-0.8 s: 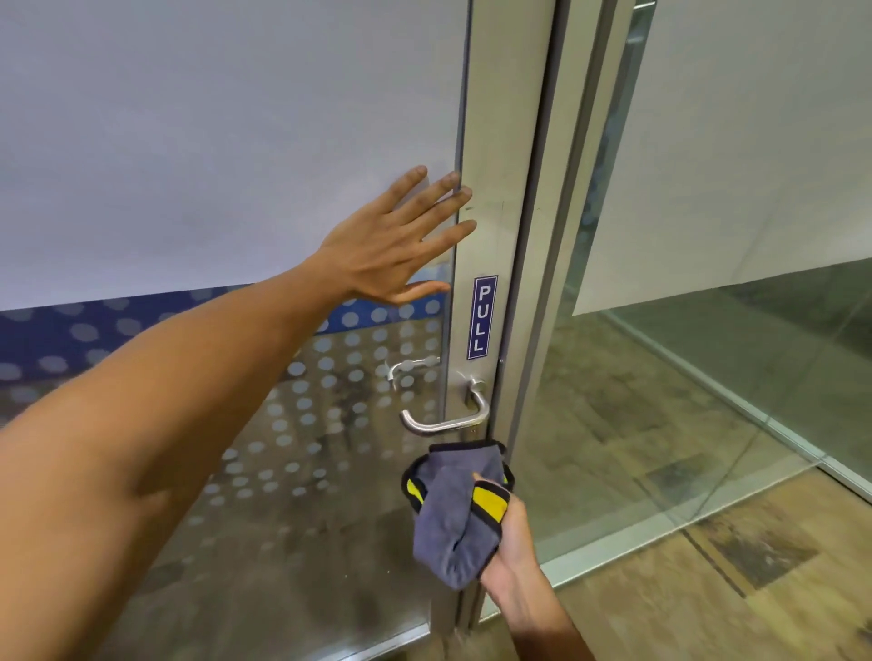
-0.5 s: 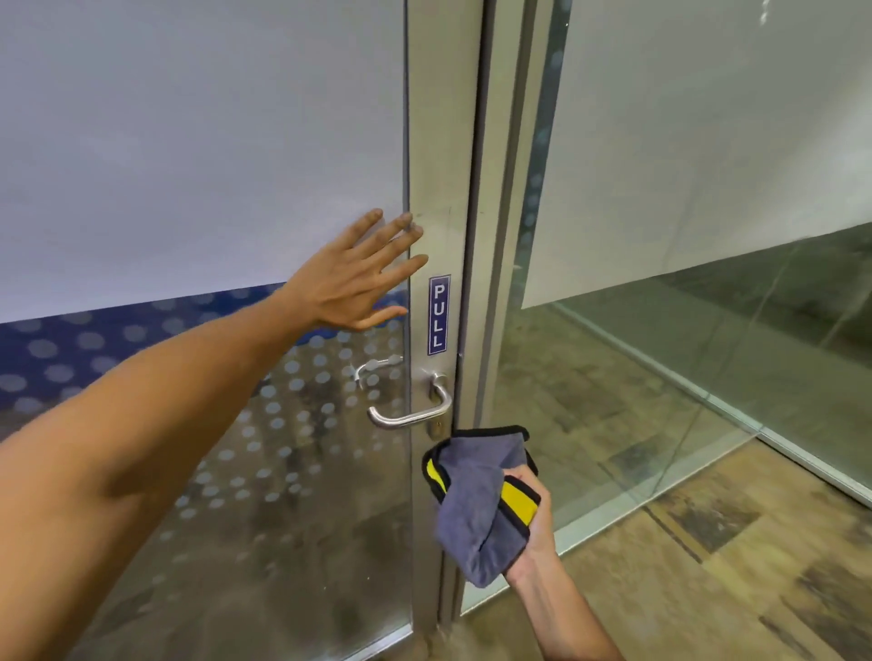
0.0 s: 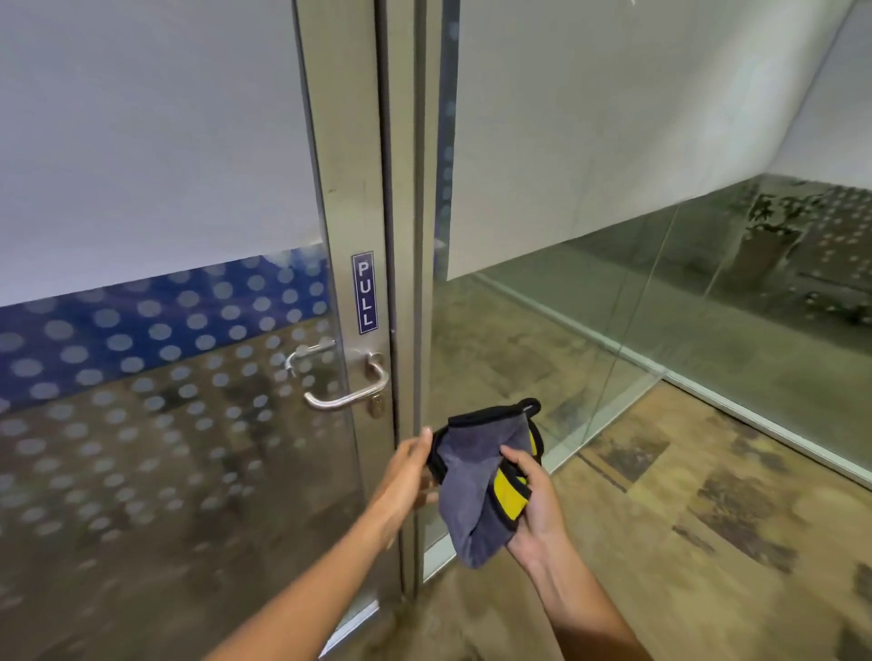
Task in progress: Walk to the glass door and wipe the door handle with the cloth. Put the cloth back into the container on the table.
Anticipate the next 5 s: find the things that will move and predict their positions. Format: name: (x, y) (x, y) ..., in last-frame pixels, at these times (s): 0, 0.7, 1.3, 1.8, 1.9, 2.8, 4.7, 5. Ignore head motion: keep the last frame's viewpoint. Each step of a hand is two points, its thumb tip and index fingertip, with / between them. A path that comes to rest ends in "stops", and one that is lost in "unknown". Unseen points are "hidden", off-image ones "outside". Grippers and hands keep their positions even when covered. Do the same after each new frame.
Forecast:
gray and yellow cloth: (482, 477) (781, 621) outside outside outside outside outside outside
left hand: (427, 427)/(440, 444) (754, 581)/(745, 604) outside outside outside outside outside outside
right hand: (491, 451)/(479, 448) (831, 621)/(788, 575) outside outside outside outside outside outside

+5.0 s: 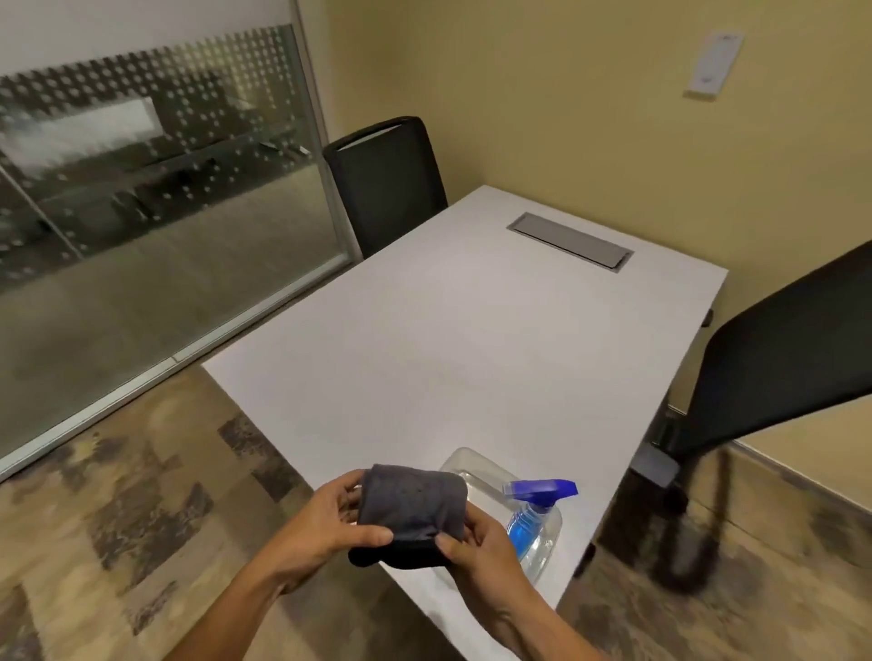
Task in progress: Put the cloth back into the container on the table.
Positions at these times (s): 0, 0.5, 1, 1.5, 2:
gray and yellow cloth: (410, 514) (435, 469) (473, 509) (470, 514) (470, 516)
left hand: (399, 544)/(386, 480) (423, 481)/(423, 450) (438, 565)/(461, 534) (453, 535)/(473, 493) (457, 539)/(468, 501)
right hand: (430, 543)/(430, 505) (448, 589)/(453, 563) (503, 646)/(508, 630) (532, 638)/(526, 617) (588, 641)/(581, 618)

